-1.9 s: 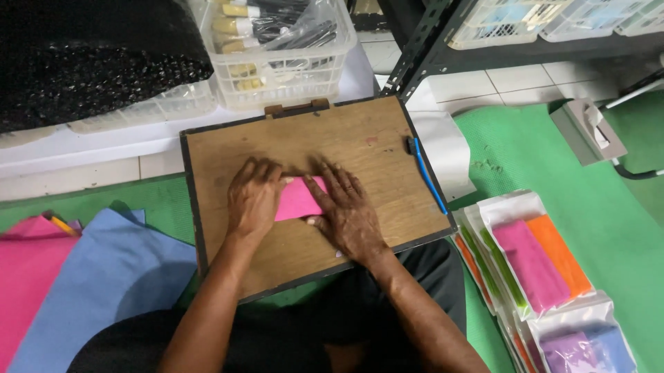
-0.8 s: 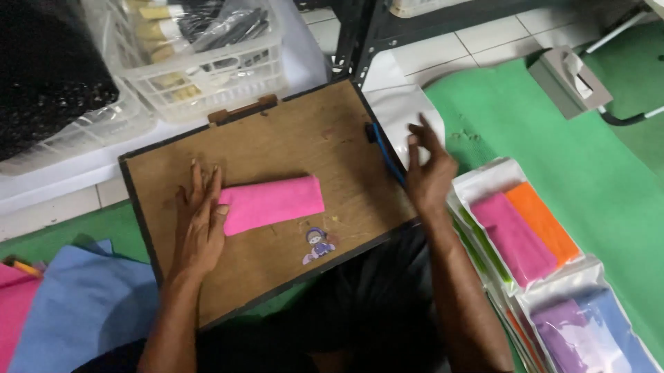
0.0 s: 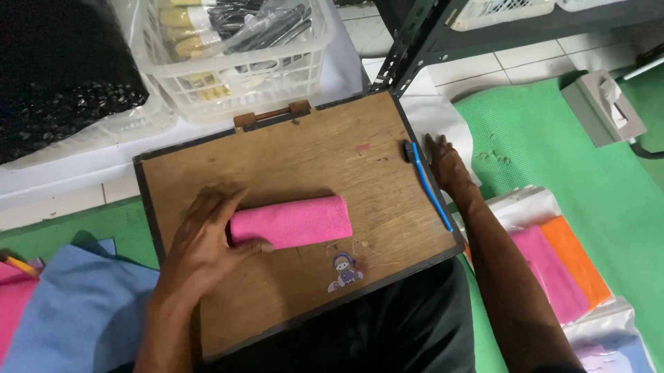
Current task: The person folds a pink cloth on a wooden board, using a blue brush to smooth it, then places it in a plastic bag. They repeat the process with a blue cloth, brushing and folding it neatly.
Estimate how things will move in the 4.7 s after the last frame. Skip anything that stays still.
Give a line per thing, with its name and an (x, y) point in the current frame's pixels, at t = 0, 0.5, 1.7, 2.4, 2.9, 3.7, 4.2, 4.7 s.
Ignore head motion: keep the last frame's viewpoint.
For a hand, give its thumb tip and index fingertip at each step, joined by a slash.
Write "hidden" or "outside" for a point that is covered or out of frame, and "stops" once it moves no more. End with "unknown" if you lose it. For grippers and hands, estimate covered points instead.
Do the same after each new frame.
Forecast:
white and clear plastic bag: (436, 126) (477, 98) outside (121, 372) (185, 339) outside outside outside
left hand: (269, 248)/(249, 184) (270, 227)/(239, 176) outside outside outside outside outside/(168, 369) outside/(176, 340)
right hand: (430, 165)/(431, 139) (513, 119)/(506, 135) outside outside outside outside/(160, 366) outside outside/(167, 364)

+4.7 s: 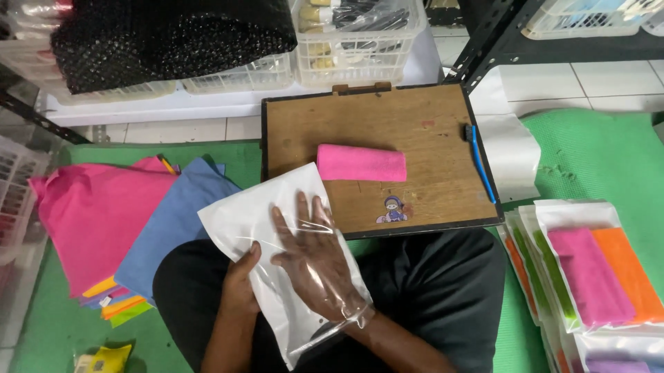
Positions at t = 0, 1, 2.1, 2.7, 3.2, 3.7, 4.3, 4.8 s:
folded pink cloth: (361, 164) (369, 164) (415, 103) stops
white and clear plastic bag: (288, 259) (276, 186) (540, 140) (510, 150) stops
blue cloth: (176, 220) (176, 220) (176, 220) (176, 220) (176, 220) (192, 231) (167, 234) (142, 185)
left hand: (256, 245)/(266, 223) (240, 175)/(251, 171) (531, 123)/(492, 103) (368, 159)/(377, 147) (175, 259)/(159, 232) (176, 275)/(129, 284) (107, 284)/(94, 279) outside
right hand: (272, 268)/(273, 209) (377, 166)/(373, 146) (589, 174)/(594, 160) (555, 152)/(567, 139) (280, 200)/(267, 197) (247, 219)/(249, 182) (175, 164)/(169, 156) (123, 136)/(83, 60)

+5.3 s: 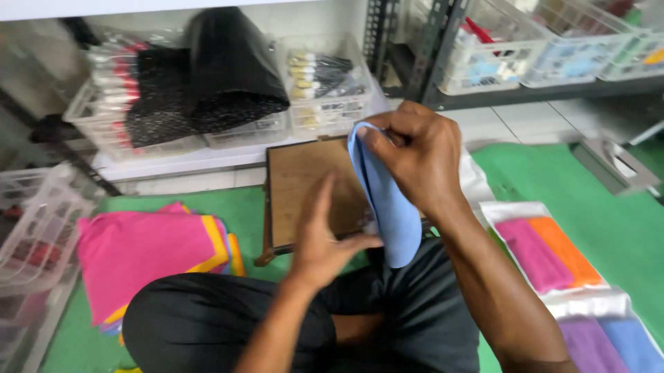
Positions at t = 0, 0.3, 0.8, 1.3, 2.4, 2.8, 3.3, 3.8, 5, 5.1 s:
blue cloth: (389, 202) (445, 209) (347, 228) (341, 203) (349, 212) (349, 211) (350, 219) (346, 208) stops
blue toothbrush: (428, 174) (428, 174) (428, 174) (428, 174) (428, 174) (428, 174) (428, 174) (443, 170) (420, 165) (379, 172)
left hand: (381, 244)/(332, 172) (386, 226)/(387, 224) (295, 171)/(295, 168) (287, 183)/(283, 175) (280, 170)/(283, 163) (290, 183)/(279, 163) (287, 181)/(278, 165) (295, 196)/(289, 177) (286, 200)/(281, 180) (286, 201)/(280, 179)
right hand: (362, 132)/(364, 124) (497, 131)/(486, 138) (409, 155)/(411, 157) (401, 144)/(403, 136) (421, 190)/(428, 189) (411, 235)/(429, 228) (448, 251)/(449, 245) (450, 179)/(453, 182) (427, 181)/(424, 177) (387, 198)/(385, 195)

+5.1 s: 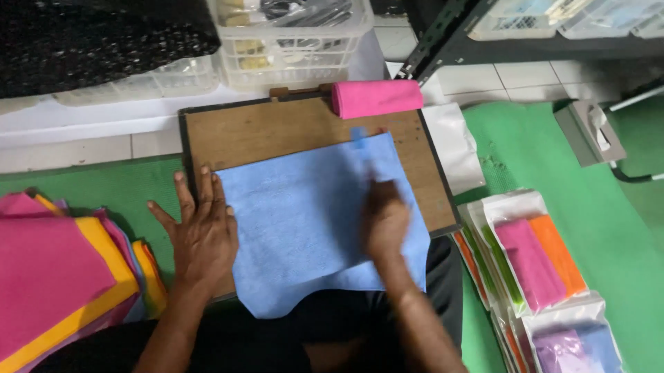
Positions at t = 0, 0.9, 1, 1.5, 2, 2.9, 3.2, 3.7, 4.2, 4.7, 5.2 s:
blue cloth: (322, 220) (322, 220) (322, 220) (322, 220) (322, 220) (322, 220) (321, 220) (317, 196) stops
blue toothbrush: (367, 162) (337, 187) (412, 171) (359, 187) (311, 211) (412, 143) (399, 129) (385, 102) (407, 165) (370, 176) (320, 198)
left hand: (228, 212)/(214, 177) (224, 215)/(216, 179) (227, 214)/(217, 178) (224, 210)/(219, 175) (246, 218)/(238, 181) (235, 186)/(226, 159) (230, 179)/(224, 178) (251, 158)/(244, 128) (255, 199)/(241, 165) stops
right hand: (373, 194)/(370, 189) (354, 213)/(339, 194) (416, 193)/(412, 184) (377, 214)/(365, 193) (334, 238)/(320, 220) (401, 154)/(414, 144) (392, 144)/(400, 145) (387, 126)/(390, 115) (413, 187)/(407, 176) (387, 201)/(377, 202) (339, 228)/(327, 206)

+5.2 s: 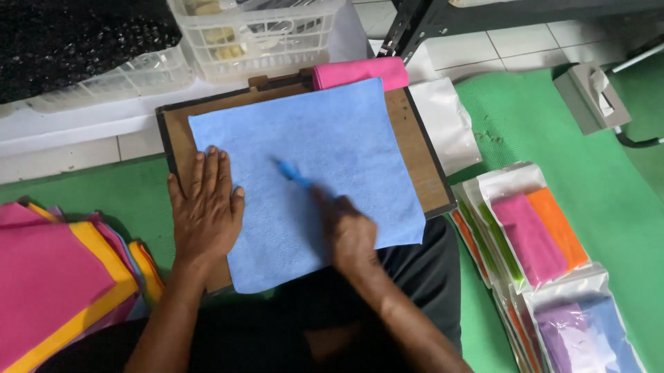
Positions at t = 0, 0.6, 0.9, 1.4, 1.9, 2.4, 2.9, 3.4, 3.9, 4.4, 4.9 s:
blue toothbrush: (304, 182) (340, 187) (393, 176) (461, 162) (392, 82) (306, 152) (428, 157) (427, 167) (423, 181) (397, 198) (347, 218)
left hand: (241, 190)/(225, 154) (241, 189)/(223, 155) (240, 189)/(221, 156) (239, 187)/(222, 156) (203, 113)/(200, 109) (255, 186)/(248, 152) (256, 200)/(239, 163) stops
right hand: (330, 212)/(315, 191) (359, 212)/(358, 203) (400, 203)/(396, 191) (461, 186)/(468, 161) (387, 104)/(394, 103) (322, 184)/(316, 160) (432, 182)/(432, 164) (430, 192)/(432, 175) (426, 209)/(428, 202) (404, 228)/(406, 220) (362, 249)/(361, 237)

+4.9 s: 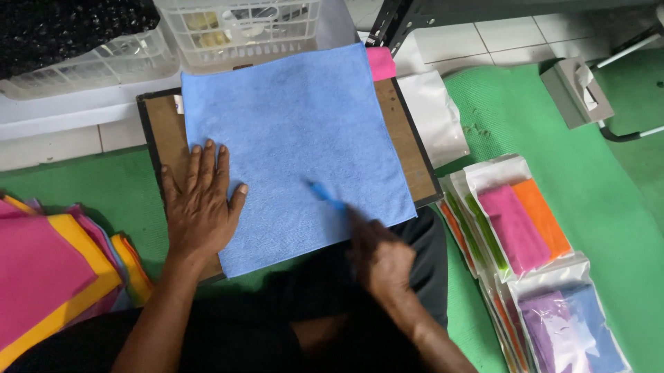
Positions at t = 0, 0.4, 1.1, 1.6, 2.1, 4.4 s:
blue cloth: (296, 157) (296, 157) (296, 157) (296, 157) (293, 129) (317, 148)
blue toothbrush: (337, 205) (343, 207) (409, 214) (397, 106) (382, 44) (431, 189)
left hand: (245, 187)/(224, 149) (246, 186)/(224, 148) (243, 189)/(222, 151) (209, 98)/(198, 64) (175, 56)/(177, 47) (267, 126)/(270, 130)
right hand: (352, 236)/(351, 224) (357, 238)/(351, 213) (418, 239)/(414, 219) (387, 126)/(395, 116) (375, 67)/(383, 65) (441, 210)/(439, 193)

